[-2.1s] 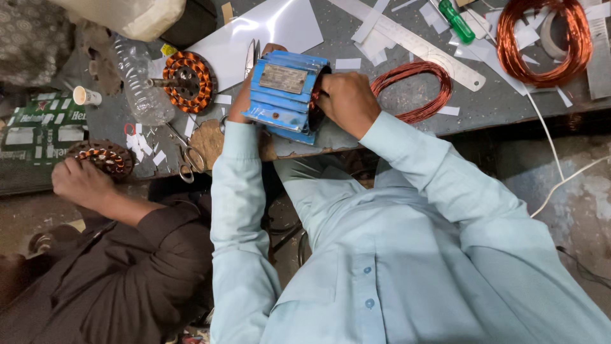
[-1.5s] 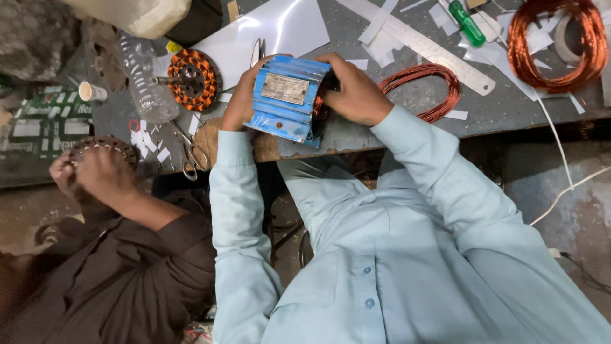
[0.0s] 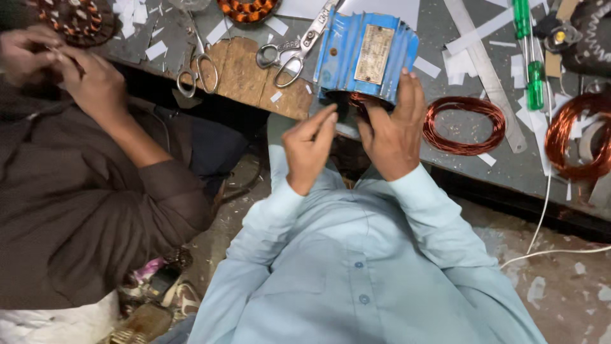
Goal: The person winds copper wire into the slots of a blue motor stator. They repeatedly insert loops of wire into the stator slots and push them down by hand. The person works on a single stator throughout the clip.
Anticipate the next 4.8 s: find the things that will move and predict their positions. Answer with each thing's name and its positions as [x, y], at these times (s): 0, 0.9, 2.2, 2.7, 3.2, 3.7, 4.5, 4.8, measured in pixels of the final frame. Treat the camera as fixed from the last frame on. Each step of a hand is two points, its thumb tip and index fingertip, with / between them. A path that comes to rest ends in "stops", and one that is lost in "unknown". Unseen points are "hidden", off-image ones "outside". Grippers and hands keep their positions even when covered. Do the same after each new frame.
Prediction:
blue finned motor stator: [366, 59] [367, 52] [363, 64] [362, 69] [369, 62] [377, 55] [366, 80] [363, 81]
left hand: [327, 111]/[324, 103] [347, 101]/[353, 111] [354, 110]/[348, 108] [355, 114]/[347, 118] [357, 97]/[341, 57] [354, 102]/[335, 55] [351, 137]/[351, 128] [347, 131]/[350, 124]
right hand: [360, 119]/[367, 97] [369, 100]/[368, 99] [367, 108]/[375, 84] [366, 112]/[377, 89] [378, 104]/[420, 46] [387, 97]/[429, 45] [402, 76]/[407, 41] [409, 117]/[421, 112]

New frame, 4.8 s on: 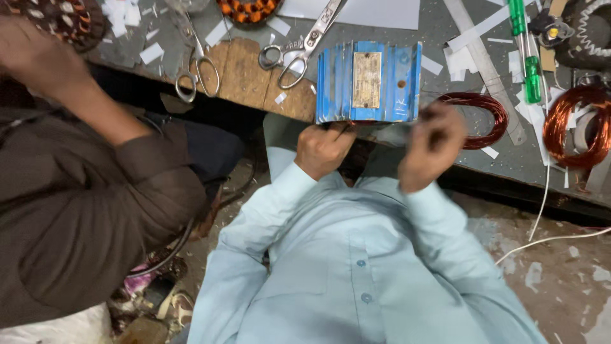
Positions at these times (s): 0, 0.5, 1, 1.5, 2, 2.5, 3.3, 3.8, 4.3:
blue finned motor stator: [368, 83] [366, 77] [367, 84] [364, 78] [371, 72] [364, 67] [357, 63] [377, 65] [358, 76]
left hand: [351, 133]/[354, 127] [343, 131]/[340, 131] [346, 127]/[339, 127] [345, 123]/[333, 136] [338, 116]/[310, 74] [330, 110]/[311, 79] [326, 117]/[320, 109] [320, 63]/[338, 35] [322, 46]/[323, 28]
right hand: [417, 120]/[431, 115] [373, 129]/[372, 129] [362, 125]/[367, 116] [361, 121]/[365, 115] [369, 110]/[395, 77] [368, 107]/[373, 96] [366, 110]/[383, 74] [383, 143]/[372, 117] [427, 90]/[431, 72]

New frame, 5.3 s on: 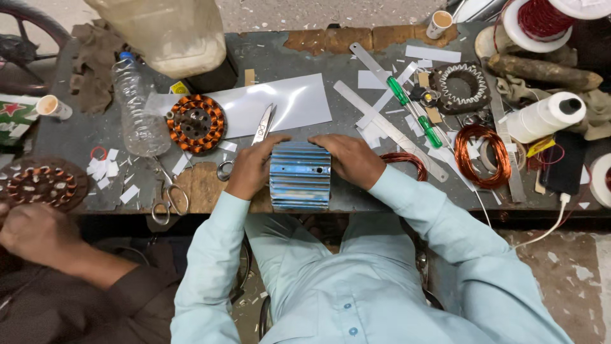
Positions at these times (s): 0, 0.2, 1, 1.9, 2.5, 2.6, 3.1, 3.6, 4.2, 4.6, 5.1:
small copper wire coil: [405, 164] [405, 164] [405, 164] [405, 164] [389, 182] [390, 181] [418, 159] [407, 179] [361, 193] [345, 199] [358, 211]
left hand: [283, 153]/[282, 134] [284, 148]/[285, 139] [282, 152]/[283, 139] [248, 157]/[236, 131] [404, 259]/[406, 250] [394, 245]/[394, 237] [383, 175]/[378, 164] [400, 199]/[404, 186] [349, 191]/[368, 209] [305, 192]/[322, 209] [325, 199]/[340, 215]
right hand: [325, 156]/[313, 139] [321, 155]/[312, 138] [319, 159]/[316, 142] [369, 169]/[371, 145] [402, 171]/[403, 167] [408, 170]/[412, 164] [446, 160]/[445, 155] [435, 175]/[428, 170] [385, 197]/[380, 185] [395, 211]/[378, 191] [373, 170]/[361, 171]

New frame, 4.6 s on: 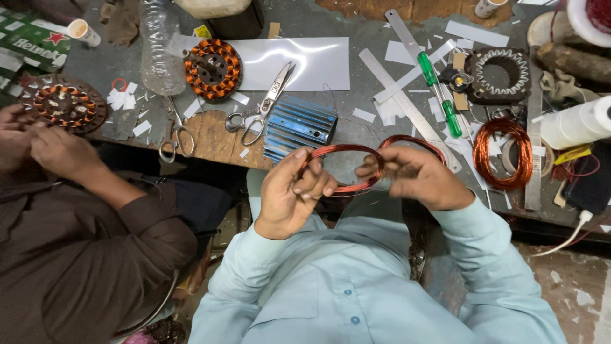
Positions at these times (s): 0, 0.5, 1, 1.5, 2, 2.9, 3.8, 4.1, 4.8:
small copper wire coil: [346, 168] [357, 182] [346, 174] [345, 172] [347, 179] [351, 222] [360, 185] hidden hidden
left hand: [299, 150]/[312, 170] [318, 161]/[331, 180] [302, 157]/[316, 174] [298, 155]/[314, 171] [307, 162]/[320, 178] [318, 249]/[303, 224] [304, 201]/[302, 183] [417, 149]/[454, 123] [381, 83]/[385, 61]
right hand: [390, 187]/[377, 163] [375, 140]/[364, 140] [374, 169]/[361, 171] [401, 167]/[392, 159] [377, 206]/[373, 169] [389, 237]/[394, 215] [393, 208]/[407, 192] [417, 159]/[438, 155] [359, 96]/[377, 70]

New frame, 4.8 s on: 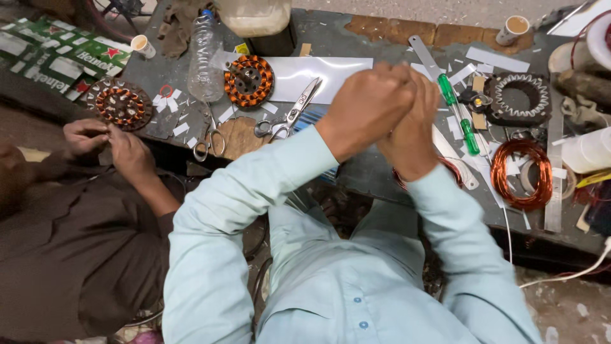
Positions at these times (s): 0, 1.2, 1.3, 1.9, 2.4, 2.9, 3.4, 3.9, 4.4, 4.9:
blue finned motor stator: [313, 122] [313, 122] [313, 122] [319, 146] [315, 150] [314, 154] [314, 153] stops
small copper wire coil: hidden [356, 116] [354, 119] [354, 141] [350, 151] [347, 157] [345, 158] [344, 159] [334, 162] [337, 159]
left hand: [393, 97]/[396, 77] [332, 102]/[343, 92] [329, 118]/[336, 103] [318, 193]/[296, 140] [284, 155]/[290, 154] [298, 153]/[300, 145] [299, 149]/[303, 138] [290, 151]/[293, 140] [279, 145]/[282, 134] [279, 146]/[280, 134]
right hand: [372, 109]/[390, 84] [360, 137]/[361, 127] [363, 140]/[365, 129] [372, 147]/[377, 143] [358, 167]/[360, 160] [347, 170]/[349, 162] [345, 171]/[344, 161] [351, 169]/[350, 159] [355, 167]/[355, 158] [358, 165]/[356, 155]

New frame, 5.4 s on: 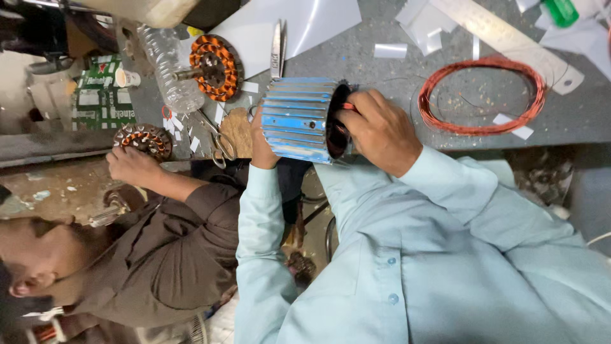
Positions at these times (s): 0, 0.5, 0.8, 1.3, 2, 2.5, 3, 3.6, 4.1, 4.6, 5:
blue finned motor stator: [305, 119] [313, 118] [323, 112] [337, 117] [346, 117] [344, 134] stops
small copper wire coil: [347, 106] [350, 104] hidden hidden hidden [357, 134] hidden hidden hidden hidden hidden
small white insulation paper strip: [390, 51] [390, 51] [390, 51] [390, 51] [390, 51] [390, 51] [376, 62] [356, 78] [351, 76] [348, 77] [351, 84]
left hand: [290, 121]/[282, 104] [292, 124]/[293, 116] [309, 123]/[305, 106] [317, 129]/[317, 117] [331, 118]/[323, 109] [268, 110]/[266, 90] [374, 113]/[370, 73] [347, 102]/[345, 80] [341, 107]/[338, 77] [337, 108]/[334, 78] [335, 107]/[337, 95]
right hand: [348, 126]/[341, 116] [348, 131]/[344, 123] [355, 121]/[352, 112] [372, 121]/[370, 112] [384, 134]/[377, 118] outside [426, 41]/[418, 32] [365, 112]/[368, 83] [357, 118]/[358, 87] [357, 117]/[357, 93] [357, 117]/[351, 103]

